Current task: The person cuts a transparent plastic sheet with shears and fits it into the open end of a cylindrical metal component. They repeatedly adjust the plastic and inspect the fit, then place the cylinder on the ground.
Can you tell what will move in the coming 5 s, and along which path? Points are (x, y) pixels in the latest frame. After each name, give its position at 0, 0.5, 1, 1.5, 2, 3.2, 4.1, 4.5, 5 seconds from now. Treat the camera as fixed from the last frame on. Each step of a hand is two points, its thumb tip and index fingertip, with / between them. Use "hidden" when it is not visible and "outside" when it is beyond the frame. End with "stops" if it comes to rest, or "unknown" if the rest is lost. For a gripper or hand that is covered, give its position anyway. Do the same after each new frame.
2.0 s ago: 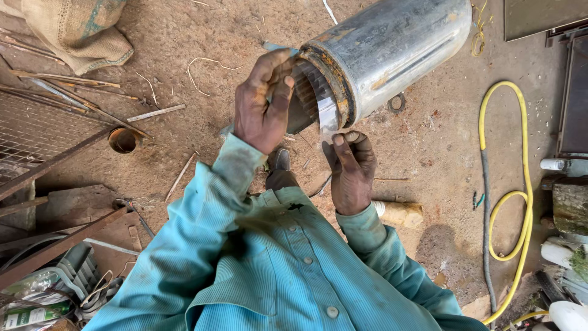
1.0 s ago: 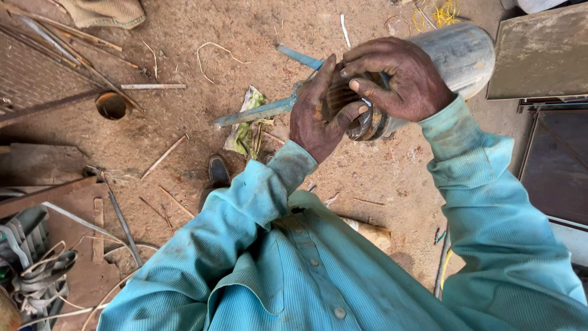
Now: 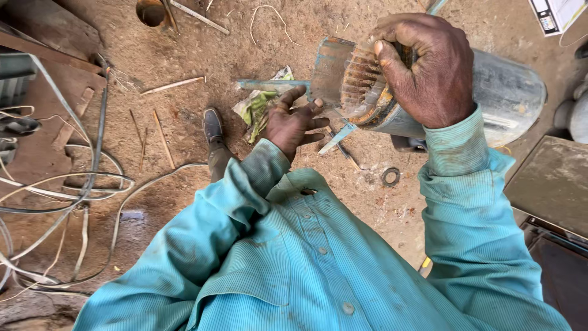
steel cylindrical motor stator with rusty ends: (455, 94) (454, 85) (449, 83) (440, 79) (433, 79) (415, 85) (409, 84) stops
transparent plastic strip: (360, 83) (363, 76) (363, 72) (357, 71) (359, 68) (358, 76) (357, 76) (357, 79) (357, 72)
left hand: (319, 106)/(304, 90) (321, 97)/(316, 91) (323, 105)/(308, 88) (308, 79)/(315, 51) (318, 65)/(335, 15) (335, 59)/(336, 58) (340, 53)/(353, 46) (343, 54)/(351, 49) (345, 52)/(348, 52)
right hand: (383, 48)/(384, 43) (365, 71)/(386, 42) (371, 63)/(387, 39) (368, 60)/(380, 38) (368, 62)/(379, 38) (366, 82)/(377, 53) (360, 82)/(375, 54) (358, 86)/(374, 56) (360, 84)/(374, 50)

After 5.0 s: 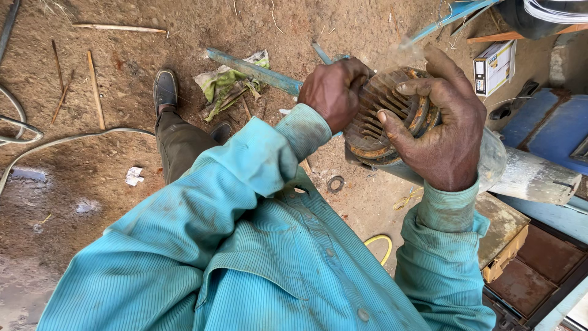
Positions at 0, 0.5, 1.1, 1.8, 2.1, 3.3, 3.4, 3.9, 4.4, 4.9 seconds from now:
transparent plastic strip: (377, 103) (378, 108) (382, 112) (375, 108) (375, 108) (373, 109) (373, 111) (376, 111) (377, 114) (383, 114)
left hand: (365, 78)/(367, 79) (371, 84)/(366, 75) (390, 80)/(407, 75) (383, 57)/(393, 53) (383, 66)/(387, 59) (357, 62)/(358, 62) (358, 61)/(359, 61) (382, 65)/(391, 61) (374, 79)/(395, 71) (379, 95)/(409, 63)
right hand: (383, 117)/(409, 92) (385, 122)/(413, 91) (376, 121)/(440, 84) (379, 122)/(431, 91) (380, 122)/(426, 91) (385, 122)/(423, 96) (386, 123)/(423, 97) (385, 123)/(424, 97) (380, 122)/(428, 89) (377, 119)/(422, 94)

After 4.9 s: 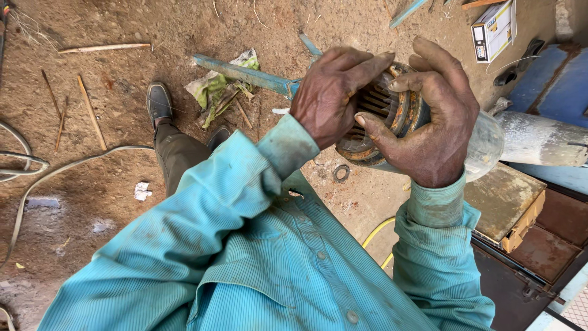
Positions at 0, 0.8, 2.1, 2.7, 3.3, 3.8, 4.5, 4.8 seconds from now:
steel cylindrical motor stator with rusty ends: (423, 131) (448, 136) (426, 149) (423, 151) (427, 137) (428, 133) (426, 132) (431, 134)
transparent plastic strip: (366, 112) (373, 113) (387, 128) (381, 131) (376, 115) (362, 108) (353, 105) (355, 105)
left hand: (362, 91)/(387, 55) (371, 115)/(372, 64) (376, 86)/(380, 28) (377, 98)/(383, 41) (352, 127)/(337, 68) (356, 111)/(342, 73) (334, 108)/(336, 73) (328, 112)/(336, 82)
right hand: (360, 118)/(402, 88) (447, 109)/(454, 100) (515, 177)/(492, 137) (503, 171)/(485, 139) (502, 162)/(479, 132) (510, 158)/(482, 125) stops

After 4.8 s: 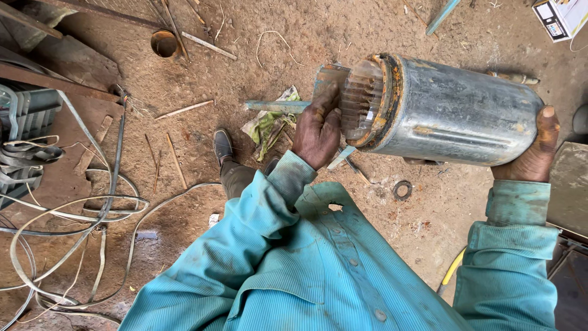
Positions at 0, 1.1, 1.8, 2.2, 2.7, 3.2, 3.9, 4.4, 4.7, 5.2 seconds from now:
transparent plastic strip: (360, 101) (365, 105) (373, 110) (373, 109) (369, 106) (365, 103) (368, 105) (364, 99) (366, 96) (372, 98)
left hand: (335, 113)/(338, 86) (339, 89)/(339, 88) (346, 100)/(344, 97) (345, 101)/(342, 95) (342, 93)/(341, 91) (334, 111)/(336, 89) (337, 110)/(340, 88) (329, 126)/(335, 106) (331, 130)/(335, 106) (357, 106)/(354, 67)
right hand: (550, 116)/(513, 87) (554, 115)/(519, 91) (551, 118)/(522, 96) (554, 120)/(522, 98) (555, 117)/(524, 96) (546, 109)/(518, 87) (546, 111)/(515, 89) (552, 118)/(522, 88) (558, 116)/(525, 85) (551, 118)/(518, 94)

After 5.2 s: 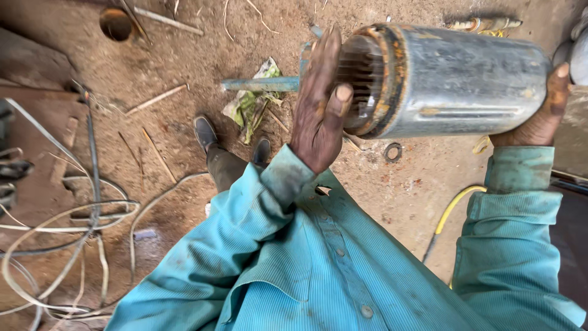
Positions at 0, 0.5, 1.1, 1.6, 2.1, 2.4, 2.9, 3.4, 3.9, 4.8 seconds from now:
steel cylindrical motor stator with rusty ends: (450, 83) (450, 91) (443, 96) (445, 97) (418, 110) (413, 115) (443, 123) (467, 108) (462, 82) (455, 108)
transparent plastic strip: (358, 83) (380, 86) (381, 91) (389, 90) (366, 133) (353, 162) hidden hidden hidden hidden
left hand: (342, 95)/(333, 45) (375, 57)/(375, 9) (392, 49)/(391, 3) (394, 57)/(385, 16) (405, 68)/(402, 53) (392, 127)/(400, 78) (383, 226)/(403, 191) (347, 175)/(348, 160) (382, 161)/(366, 118) outside
right hand: (563, 82)/(523, 54) (567, 95)/(530, 60) (562, 98)/(521, 69) (570, 100)/(527, 76) (455, 164)/(469, 150) (440, 141)/(466, 125) (410, 121)/(452, 50) (431, 157)/(451, 68) (414, 129)/(456, 57) (351, 153)/(368, 106)

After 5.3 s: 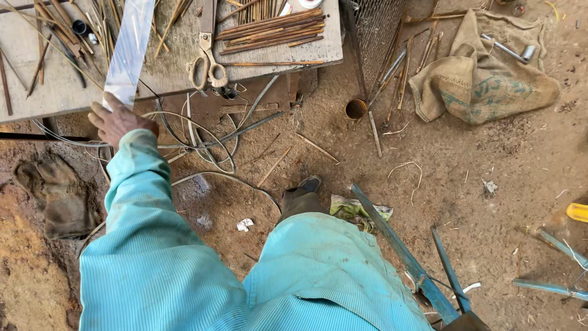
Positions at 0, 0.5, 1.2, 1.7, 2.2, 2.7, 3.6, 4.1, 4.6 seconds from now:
transparent plastic strip: (131, 41) (134, 44) outside (483, 163) outside (575, 262) (524, 307) (509, 317) (501, 304)
left hand: (148, 123)/(103, 93) (140, 131)/(112, 98) (142, 39)/(141, 26) (443, 209)/(441, 201) outside (574, 213)/(583, 207) (523, 265)/(549, 272) (529, 285)/(555, 315) (517, 284)/(533, 309)
right hand: (434, 288)/(469, 276) (427, 275)/(460, 261) (426, 268)/(461, 255) outside/(505, 316) outside outside (377, 318)/(381, 314) (355, 285)/(358, 279) (359, 287)/(364, 280)

